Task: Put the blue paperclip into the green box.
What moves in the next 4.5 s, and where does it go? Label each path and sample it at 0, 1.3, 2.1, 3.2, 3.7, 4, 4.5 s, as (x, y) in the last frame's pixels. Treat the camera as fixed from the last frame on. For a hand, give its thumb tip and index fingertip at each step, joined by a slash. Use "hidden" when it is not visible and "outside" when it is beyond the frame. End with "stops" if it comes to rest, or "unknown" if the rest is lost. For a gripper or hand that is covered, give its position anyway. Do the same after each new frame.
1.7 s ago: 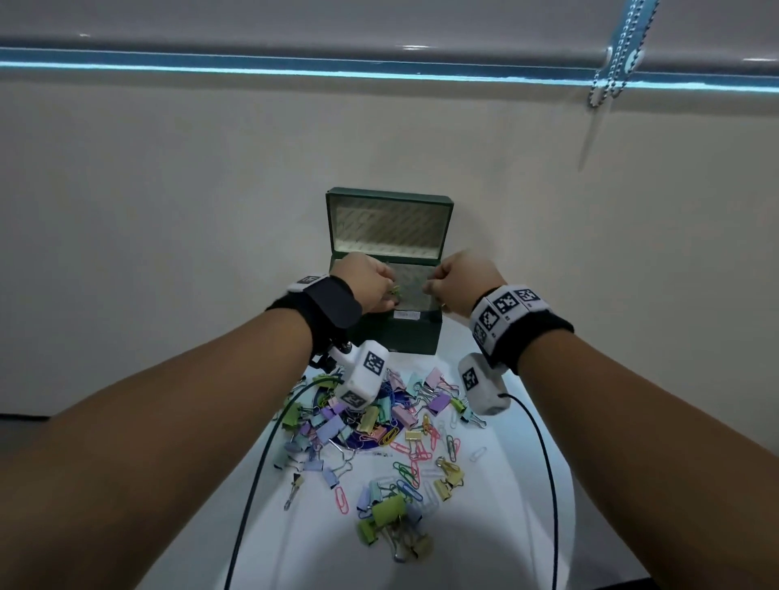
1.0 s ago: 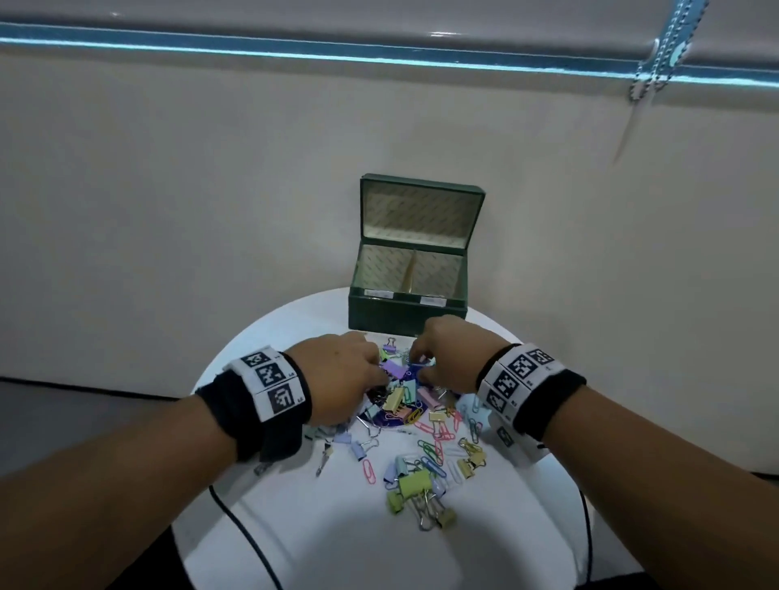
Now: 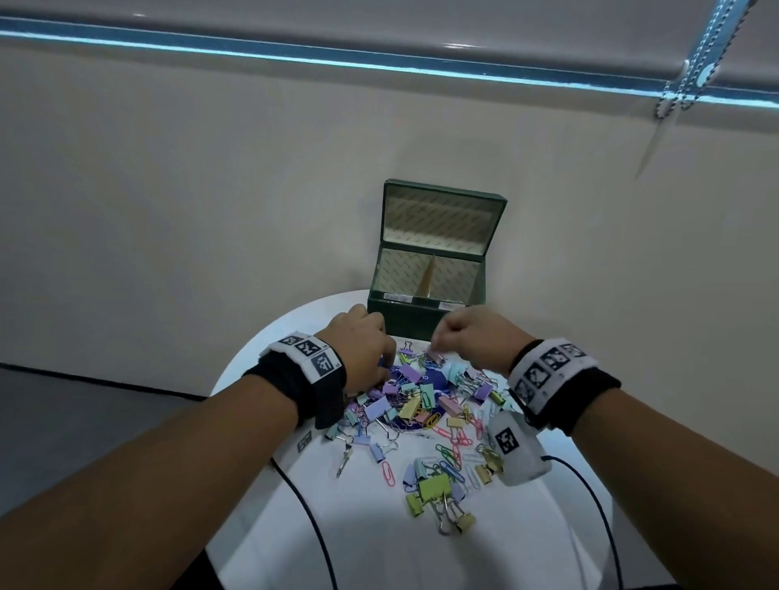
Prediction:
left hand: (397, 373)/(391, 363) (408, 376)/(401, 373) (405, 382)/(400, 380) (452, 265)/(459, 259) (389, 431)/(396, 398) (370, 399)/(393, 393) (393, 422)/(380, 409)
right hand: (438, 340)/(438, 352) (457, 276)/(450, 268) (447, 390)/(439, 384) (469, 381)/(454, 386) (471, 368)/(459, 372) (434, 415)/(427, 397) (487, 336)/(490, 350)

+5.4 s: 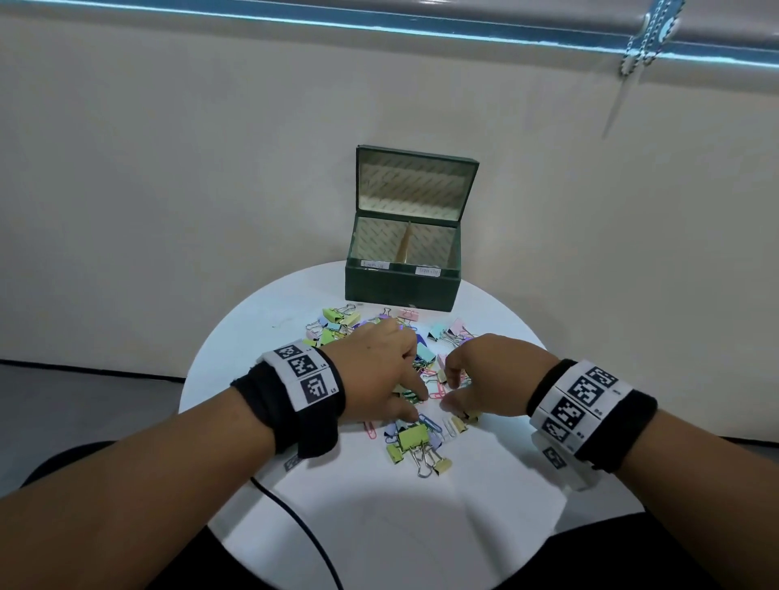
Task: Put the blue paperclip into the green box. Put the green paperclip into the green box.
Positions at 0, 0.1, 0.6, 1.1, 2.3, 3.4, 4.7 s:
left hand: (427, 409)/(433, 390) (424, 406)/(432, 389) (409, 350)/(411, 355) (413, 241)/(422, 247) (388, 360)/(401, 363) (422, 231)/(426, 238) (435, 391)/(426, 388)
right hand: (440, 401)/(452, 388) (438, 407)/(453, 390) (442, 299)/(451, 308) (471, 270)/(457, 266) (471, 390)/(469, 387) (462, 228)/(442, 219) (479, 368)/(483, 373)

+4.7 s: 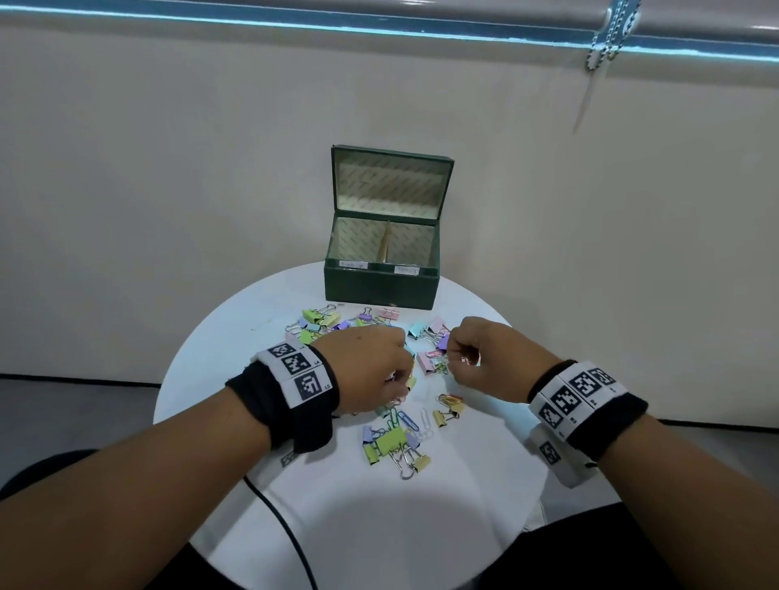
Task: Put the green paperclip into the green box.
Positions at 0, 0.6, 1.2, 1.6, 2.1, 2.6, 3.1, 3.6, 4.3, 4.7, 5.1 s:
left hand: (412, 388)/(404, 385) (403, 405)/(402, 403) (395, 259)/(392, 267) (374, 232)/(379, 234) (361, 352)/(367, 337) (360, 392)/(369, 364) (350, 359)/(360, 335) (356, 371)/(349, 372) (373, 380)/(355, 373) (355, 351)/(358, 353) (376, 385)/(373, 369)
right hand: (457, 364)/(460, 369) (466, 347)/(458, 363) (460, 382)/(458, 387) (463, 387)/(468, 387) (402, 238)/(408, 238) (415, 361)/(394, 351) (390, 382)/(384, 368) (409, 352)/(389, 345) (410, 323)/(413, 331) (416, 345)/(410, 342) (413, 379)/(402, 379)

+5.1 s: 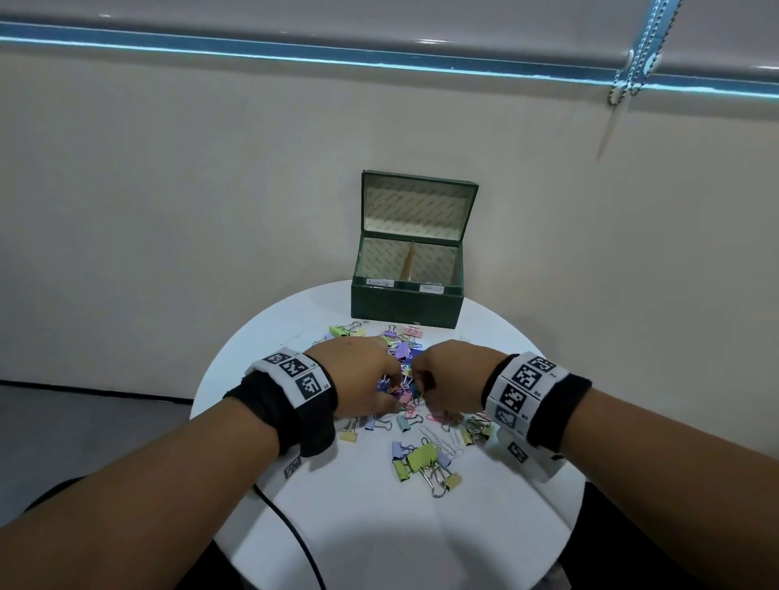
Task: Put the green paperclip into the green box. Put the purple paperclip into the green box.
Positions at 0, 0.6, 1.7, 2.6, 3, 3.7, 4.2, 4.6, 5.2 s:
red paperclip: hidden hidden (435, 422) (435, 422) (435, 422) (435, 422) (435, 422) (438, 425) (440, 267)
left hand: (405, 402)/(400, 386) (389, 366)/(379, 375) (364, 332)/(376, 335) (454, 316)/(456, 317) (459, 387)/(451, 372) (445, 384)/(437, 381) (448, 378)/(457, 389) (442, 415)/(433, 417) (435, 260)/(431, 266)
right hand: (440, 398)/(430, 397) (426, 394)/(442, 398) (460, 290)/(454, 296) (485, 369)/(470, 375) (483, 348)/(485, 361) (478, 379)/(478, 385) (477, 367)/(477, 362) (479, 360)/(467, 362) (481, 352)/(462, 350)

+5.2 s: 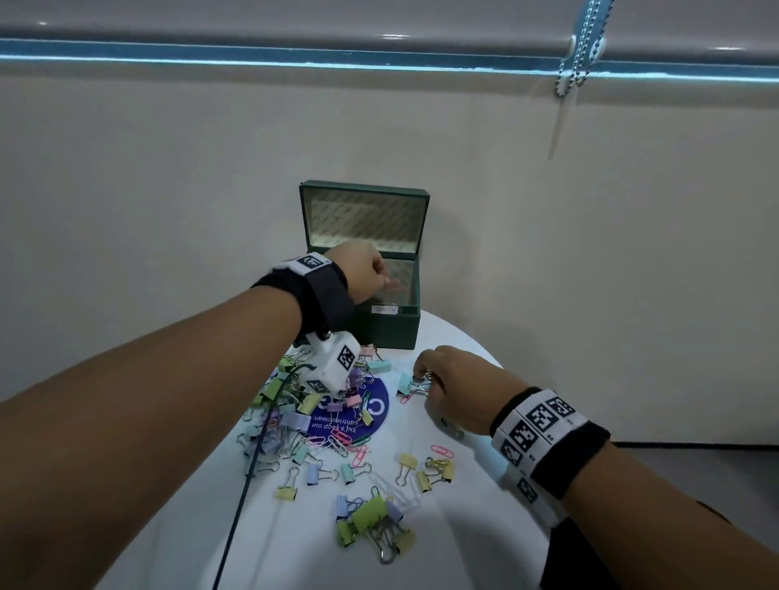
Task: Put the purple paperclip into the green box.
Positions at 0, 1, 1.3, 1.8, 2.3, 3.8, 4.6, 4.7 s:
left hand: (382, 277)/(380, 283) (323, 448)/(318, 434) (306, 432)/(298, 438) (307, 403)/(336, 398) (322, 416)/(308, 434) (373, 287)/(365, 301) (423, 400)/(431, 379) (416, 407)/(421, 387)
right hand: (436, 377)/(417, 375) (350, 361)/(351, 369) (332, 448)/(344, 441) (377, 368)/(363, 363) (373, 450)/(366, 438) (458, 406)/(473, 404) (445, 399)/(452, 397) (452, 394)/(451, 399)

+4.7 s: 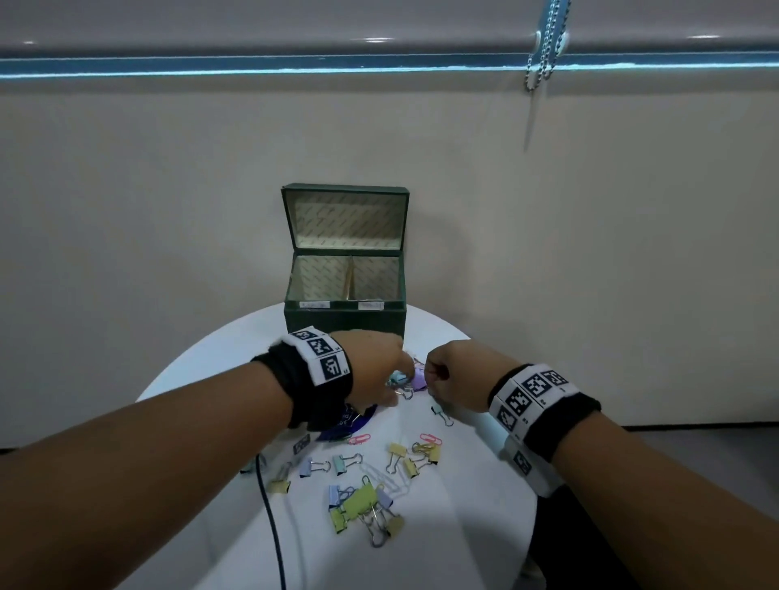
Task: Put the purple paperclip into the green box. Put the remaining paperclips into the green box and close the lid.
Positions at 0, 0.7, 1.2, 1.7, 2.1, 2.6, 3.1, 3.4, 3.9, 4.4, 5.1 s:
pink binder clip: (405, 369) (405, 369) (405, 369) (390, 361) (388, 361) (385, 362) (383, 362) (383, 362) (383, 362) (383, 362) hidden
left hand: (401, 398)/(406, 379) (402, 359)/(419, 350) (405, 371)/(400, 352) (398, 362)/(373, 352) (408, 394)/(403, 388) (403, 358)/(402, 368) (404, 324)/(399, 329) (364, 274)/(375, 256) (267, 356)/(270, 363) (294, 372)/(305, 356) (294, 383)/(294, 383)
right hand: (436, 384)/(434, 388) (441, 375)/(443, 381) (436, 386)/(438, 386) (441, 394)/(438, 395) (447, 411)/(444, 405) (439, 357)/(436, 369) (430, 373)/(436, 382) (442, 378)/(433, 383) (399, 315)/(400, 323) (363, 271)/(346, 269) (349, 352)/(347, 357)

